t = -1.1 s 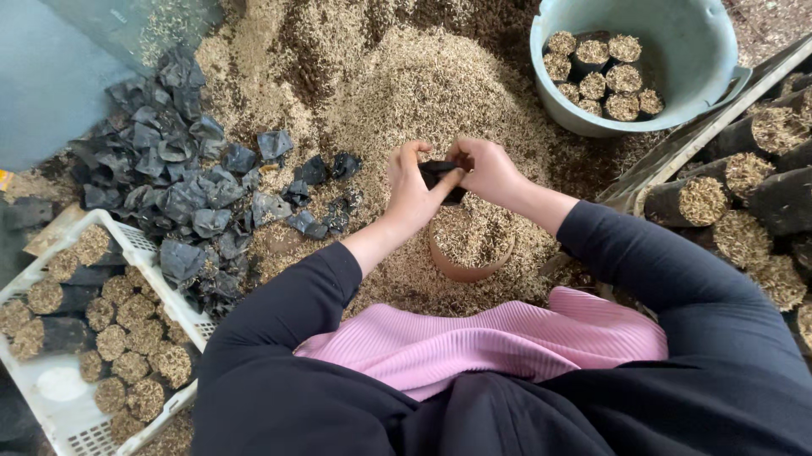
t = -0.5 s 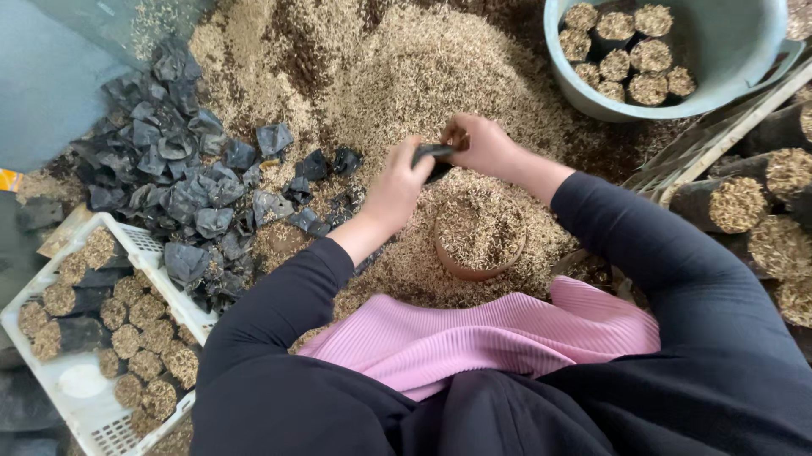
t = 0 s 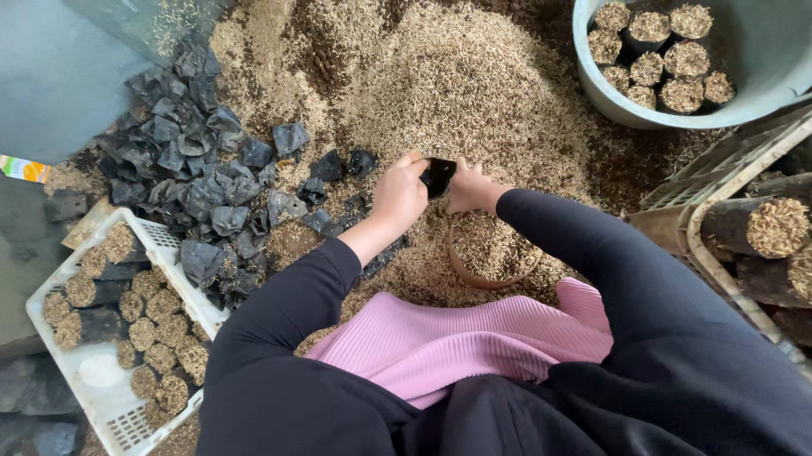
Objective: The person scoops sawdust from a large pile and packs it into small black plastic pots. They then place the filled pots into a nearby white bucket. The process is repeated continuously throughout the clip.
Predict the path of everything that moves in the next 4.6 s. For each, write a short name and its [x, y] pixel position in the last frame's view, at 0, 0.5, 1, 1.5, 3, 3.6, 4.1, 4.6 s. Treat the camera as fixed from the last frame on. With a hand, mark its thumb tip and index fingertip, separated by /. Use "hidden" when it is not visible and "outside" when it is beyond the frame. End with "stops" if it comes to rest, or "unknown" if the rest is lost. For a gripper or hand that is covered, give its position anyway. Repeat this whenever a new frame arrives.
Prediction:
small black plastic pot: [438, 176] [486, 212] [479, 218] [489, 227] [489, 232] [493, 224] [494, 222] [494, 228]
left hand: [414, 182]/[426, 166] [473, 212]/[472, 199] [480, 222]/[471, 204] [466, 233]/[471, 227] [478, 228]/[485, 221] [472, 233]/[481, 217] [476, 223]/[493, 202] [481, 224]/[484, 211]
right hand: [449, 213]/[447, 184] [472, 162]/[472, 142] [489, 227]/[481, 217] [473, 170]/[468, 183] [492, 218]/[483, 191] [509, 188]/[496, 204] [480, 190]/[476, 159] [500, 213]/[493, 187]

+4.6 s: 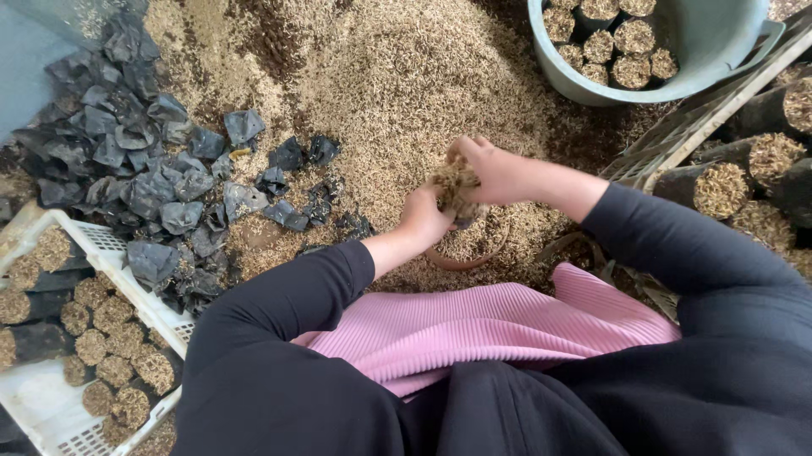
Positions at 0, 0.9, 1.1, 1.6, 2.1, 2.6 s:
left hand: [448, 207]/[451, 194] [444, 234]/[440, 217] [448, 228]/[449, 221] [440, 205]/[447, 196] [433, 210]/[441, 194] [439, 232]/[443, 211]
right hand: [467, 193]/[458, 168] [453, 164]/[463, 171] [425, 180]/[426, 155] [458, 180]/[457, 165] [459, 219]/[447, 215] [490, 239]/[476, 220]

